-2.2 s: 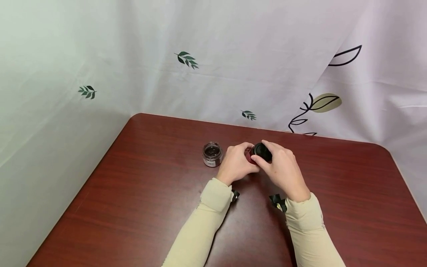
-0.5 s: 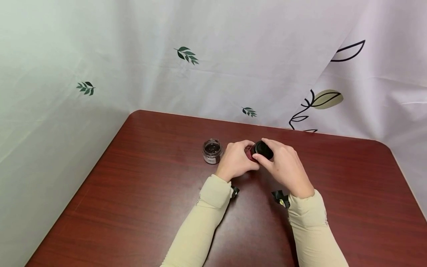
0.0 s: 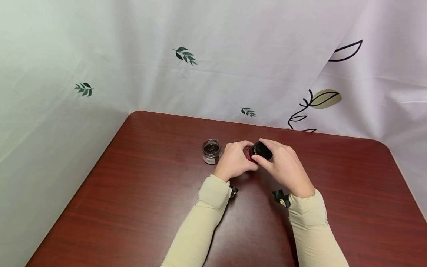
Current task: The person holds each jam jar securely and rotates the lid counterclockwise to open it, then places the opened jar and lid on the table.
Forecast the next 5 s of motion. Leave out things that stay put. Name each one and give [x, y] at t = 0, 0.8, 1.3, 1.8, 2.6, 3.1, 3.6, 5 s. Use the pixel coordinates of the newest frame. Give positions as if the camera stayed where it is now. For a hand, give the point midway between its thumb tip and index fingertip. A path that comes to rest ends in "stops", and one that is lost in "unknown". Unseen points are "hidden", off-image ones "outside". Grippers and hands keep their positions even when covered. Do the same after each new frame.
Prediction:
right hand: [254, 149] [256, 150] [257, 151] [258, 152] [259, 152] [261, 154] [262, 155] [265, 153]

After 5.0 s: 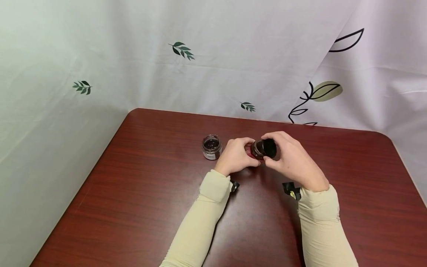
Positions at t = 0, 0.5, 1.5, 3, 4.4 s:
black jar lid with white lining: [270, 148] [273, 148] [276, 148] [278, 152] [275, 158]
right hand: [264, 148] [267, 148] [274, 149] [278, 152] [274, 158]

